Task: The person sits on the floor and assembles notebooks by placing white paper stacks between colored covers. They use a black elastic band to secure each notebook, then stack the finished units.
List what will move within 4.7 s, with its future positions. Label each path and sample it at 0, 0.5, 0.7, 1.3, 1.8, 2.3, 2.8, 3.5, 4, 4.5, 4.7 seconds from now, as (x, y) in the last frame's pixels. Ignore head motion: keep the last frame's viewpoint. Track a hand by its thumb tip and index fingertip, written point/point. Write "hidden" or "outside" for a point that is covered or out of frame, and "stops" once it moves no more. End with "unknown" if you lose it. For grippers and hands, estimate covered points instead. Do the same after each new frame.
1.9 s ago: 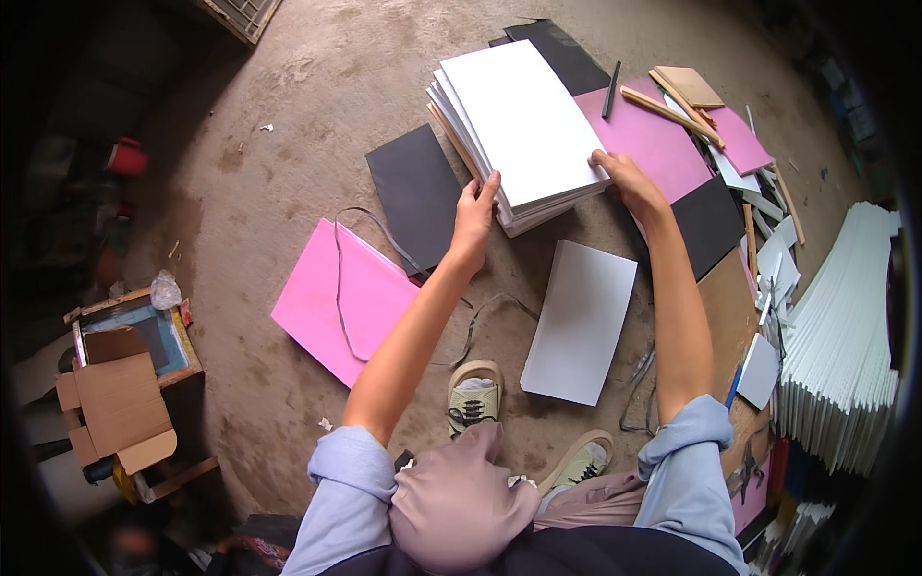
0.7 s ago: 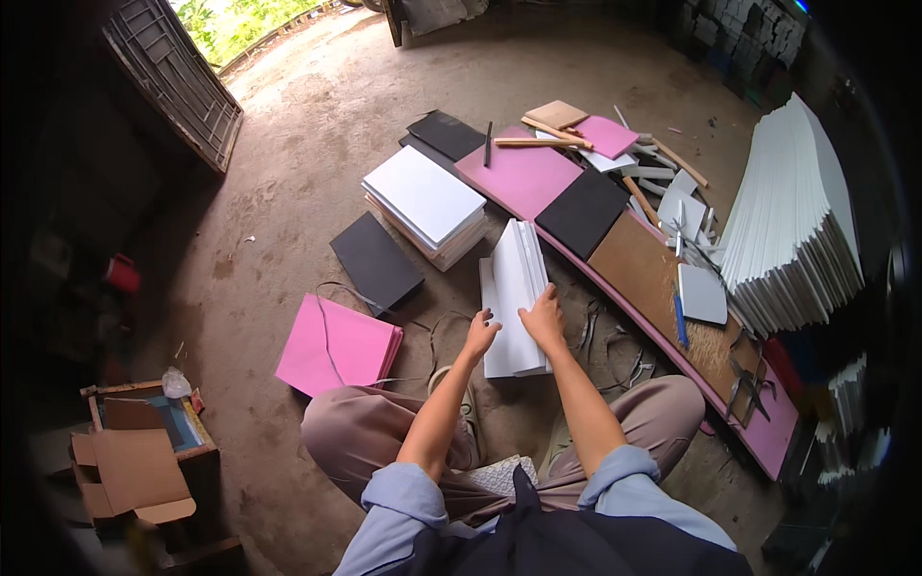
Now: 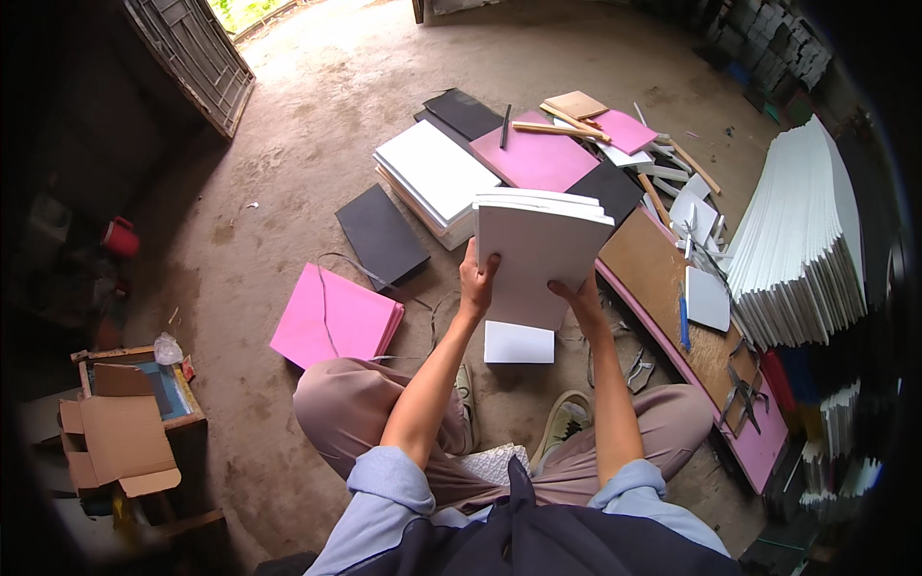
stack of white sheets: (536, 256) (532, 283) (529, 318) (522, 302) (516, 318) stops
stack of white sheets: (432, 170) (432, 170) (432, 170) (432, 170) (432, 169) (429, 162) (429, 169) (463, 179) (551, 261) (537, 267) (511, 248)
left hand: (497, 254)/(491, 234) (505, 272)/(490, 260) (511, 302)/(490, 283) (496, 304)/(478, 274) (448, 238)/(434, 224) (423, 221)/(418, 211) (421, 227)/(417, 223) (443, 230)/(425, 229) (493, 294)/(482, 277) (495, 271)/(465, 256) (491, 239)/(470, 217)
right hand: (551, 290)/(573, 253) (553, 292)/(571, 275) (550, 306)/(558, 304) (534, 299)/(562, 275) (496, 191)/(506, 178) (491, 173)/(493, 168) (477, 190)/(488, 181) (527, 185)/(519, 198) (551, 278)/(579, 247) (548, 267)/(572, 250) (546, 271)/(558, 238)

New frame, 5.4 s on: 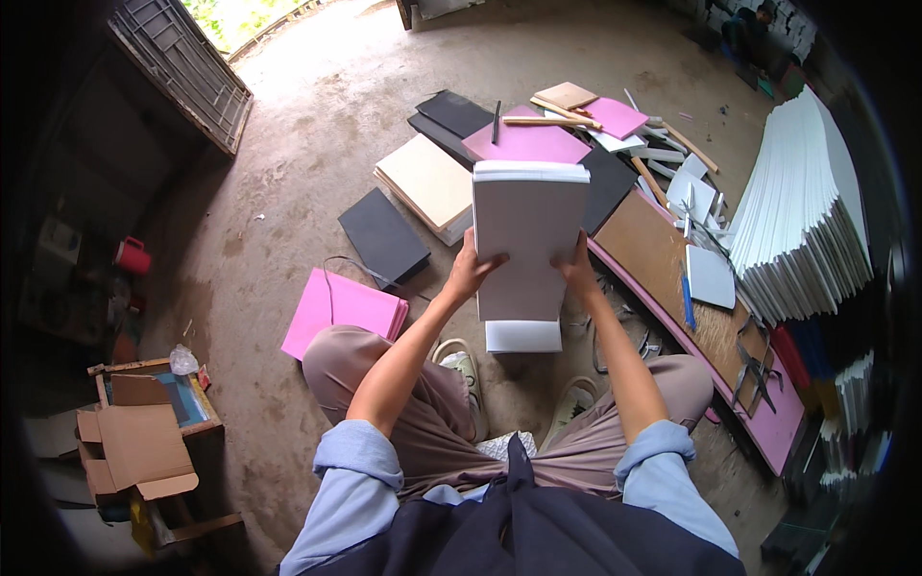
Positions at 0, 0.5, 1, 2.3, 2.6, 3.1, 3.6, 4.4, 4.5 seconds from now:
stack of white sheets: (529, 240) (530, 282) (524, 286) (523, 305) stops
stack of tan sheets: (428, 181) (428, 181) (428, 181) (406, 160) (414, 172) (423, 171) (468, 148) (520, 229) (520, 220)
left hand: (508, 256)/(486, 224) (511, 283)/(491, 259) (510, 300)/(482, 260) (418, 215)/(414, 206) (429, 227)/(425, 221) (437, 210)/(424, 222) (459, 223)/(461, 211) (481, 240)/(441, 218) (479, 214)/(450, 199)
right hand: (554, 253)/(569, 224) (551, 270)/(562, 263) (545, 281)/(569, 272) (469, 171)/(478, 169) (479, 189)/(487, 183) (471, 187)/(488, 179) (499, 153)/(511, 151) (529, 238)/(561, 203) (536, 237)/(566, 203)

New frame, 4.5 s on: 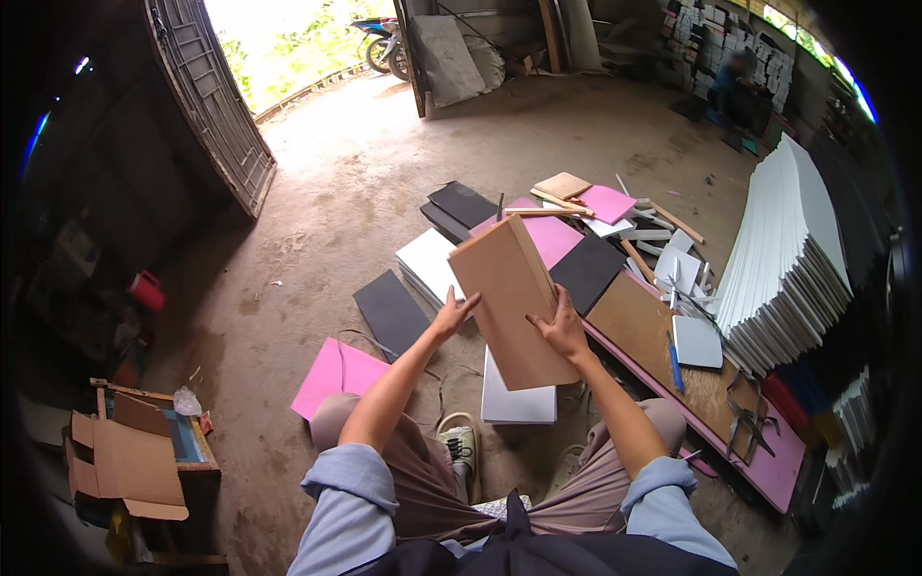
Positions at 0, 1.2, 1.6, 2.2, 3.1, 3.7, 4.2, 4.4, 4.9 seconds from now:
stack of tan sheets: (514, 302) (510, 360) (517, 361) (523, 375) stops
stack of grey-white sheets: (429, 265) (429, 265) (429, 265) (434, 269) (435, 270) (438, 264) (431, 236) (460, 211) (523, 301)
left hand: (480, 298)/(455, 285) (505, 360)/(478, 344) (466, 347)/(448, 332) (445, 312)/(436, 309) (438, 315)/(432, 311) (444, 286)/(438, 295) (447, 284)/(428, 282) (475, 279)/(458, 260) (469, 334)/(450, 309)
right hand: (528, 318)/(554, 287) (531, 358)/(543, 355) (529, 308)/(538, 289) (481, 286)/(493, 271) (486, 286)/(492, 277) (494, 280)/(496, 277) (476, 242)/(485, 234) (491, 212)/(512, 197) (530, 314)/(553, 273)

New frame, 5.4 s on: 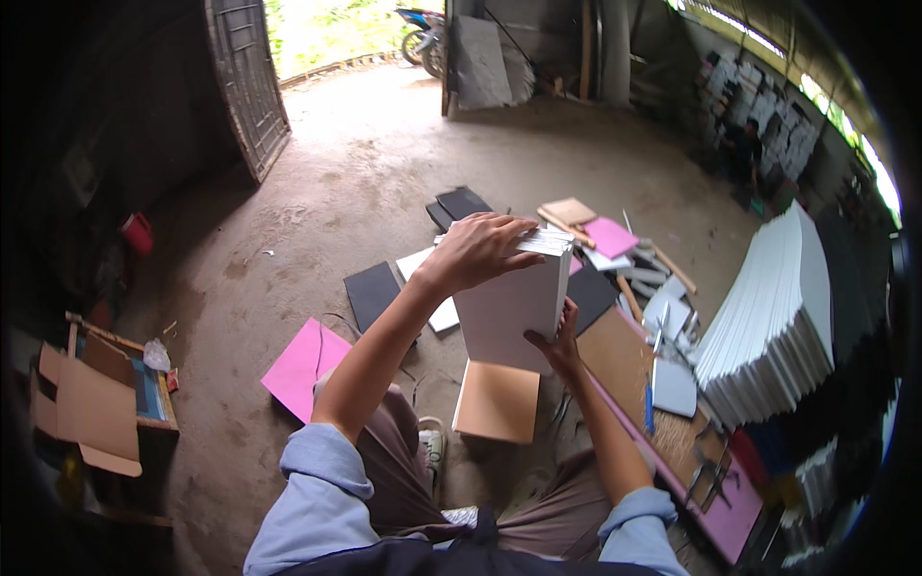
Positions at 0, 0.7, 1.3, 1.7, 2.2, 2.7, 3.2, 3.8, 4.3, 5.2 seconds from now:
stack of tan sheets: (497, 400) (497, 400) (504, 381) (502, 376) (514, 370) (512, 374) (467, 313) (464, 318) (496, 364) (508, 352)
stack of grey-white sheets: (513, 298) (527, 305) (621, 315) (623, 330) (608, 318) (601, 322) (600, 312) (509, 408) hidden hidden
left hand: (534, 264)/(531, 221) (557, 293)/(563, 250) (498, 390)/(467, 362) (492, 384)/(460, 347) (512, 374)/(483, 346) (507, 377)/(476, 358) (458, 313)/(426, 292) (445, 312)/(413, 280) (484, 351)/(452, 326) (493, 341)/(496, 313)
right hand: (524, 335)/(559, 296) (522, 339)/(556, 311) (631, 317)/(647, 314) (634, 327)/(661, 327) (617, 315)/(649, 314) (610, 320)/(646, 314) (618, 314)/(634, 313) (524, 360)/(519, 367) (525, 344)/(537, 343) (502, 351)/(508, 324)

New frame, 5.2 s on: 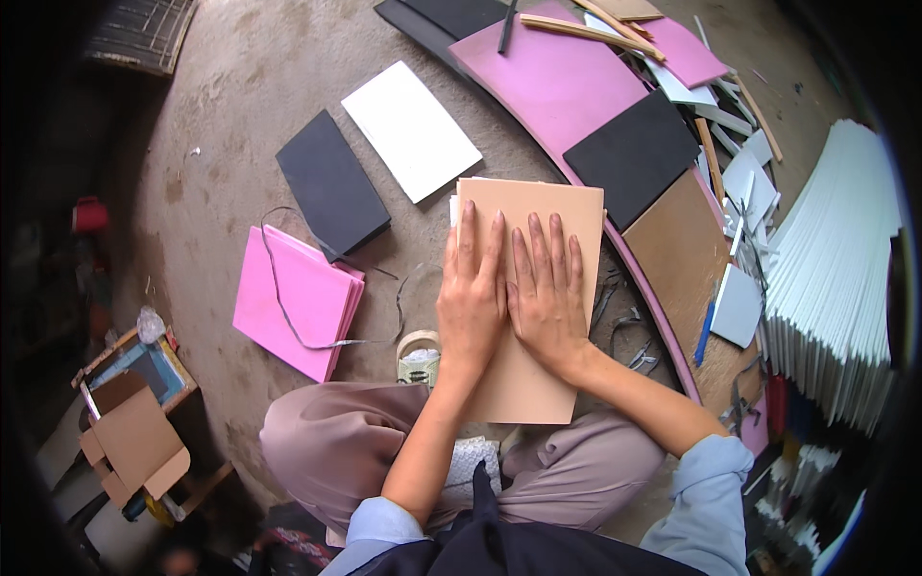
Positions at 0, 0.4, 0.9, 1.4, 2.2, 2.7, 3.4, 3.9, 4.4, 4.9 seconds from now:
stack of tan sheets: (524, 300) (528, 306) (539, 398) (539, 398) (490, 368) (497, 333) (551, 304) (610, 338) (555, 362) (550, 358)
stack of grey-white sheets: hidden hidden hidden hidden hidden hidden hidden (560, 292) (528, 315) (527, 315)
stack of white sheets: hidden hidden hidden hidden hidden hidden hidden (495, 298) (451, 309) (449, 309)
left hand: (499, 266)/(503, 218) (494, 292)/(491, 231) outside/(368, 522) outside (422, 414)/(423, 397) (445, 312)/(446, 301) (470, 264)/(487, 271) (490, 311)/(460, 293) (451, 338)/(402, 299) (465, 336)/(405, 277)
right hand: (515, 284)/(526, 233) (516, 291)/(522, 237) (700, 520)/(688, 496) (733, 540)/(724, 534) (513, 367)/(524, 323) (481, 356)/(492, 304) (498, 338)/(540, 289) (594, 334)/(635, 292) (541, 322)/(573, 291) (518, 333)/(573, 290)

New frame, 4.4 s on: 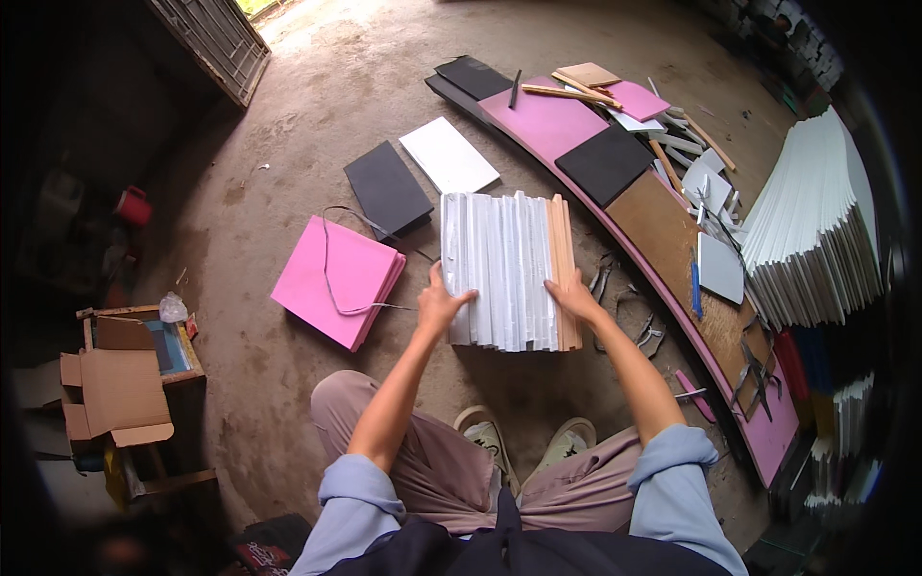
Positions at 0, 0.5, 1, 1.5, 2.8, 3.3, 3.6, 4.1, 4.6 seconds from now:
stack of tan sheets: (563, 271) (558, 271) (579, 275) (563, 268) (576, 293) (596, 276) (588, 271) (462, 246) (485, 252)
stack of grey-white sheets: (537, 272) (537, 277) (544, 280) (529, 266) (552, 300) (583, 281) (575, 280) hidden hidden
stack of white sheets: (475, 271) (473, 278) (464, 275) (445, 267) (484, 289) (515, 269) (506, 271) hidden hidden
left hand: (476, 291)/(436, 262) (487, 294)/(437, 253) (466, 283)/(424, 255) (456, 334)/(443, 306) (492, 299)/(457, 275) (522, 284)/(495, 261) (510, 286)/(485, 261) (409, 275)/(402, 262) (463, 241)/(437, 213)
right hand: (549, 277)/(571, 262) (531, 290)/(571, 267) (559, 272)/(594, 260) (538, 332)/(552, 304) (565, 300)/(582, 300) (594, 275)/(625, 278) (580, 269)/(616, 277) (489, 271)/(494, 266) (544, 248)/(558, 245)

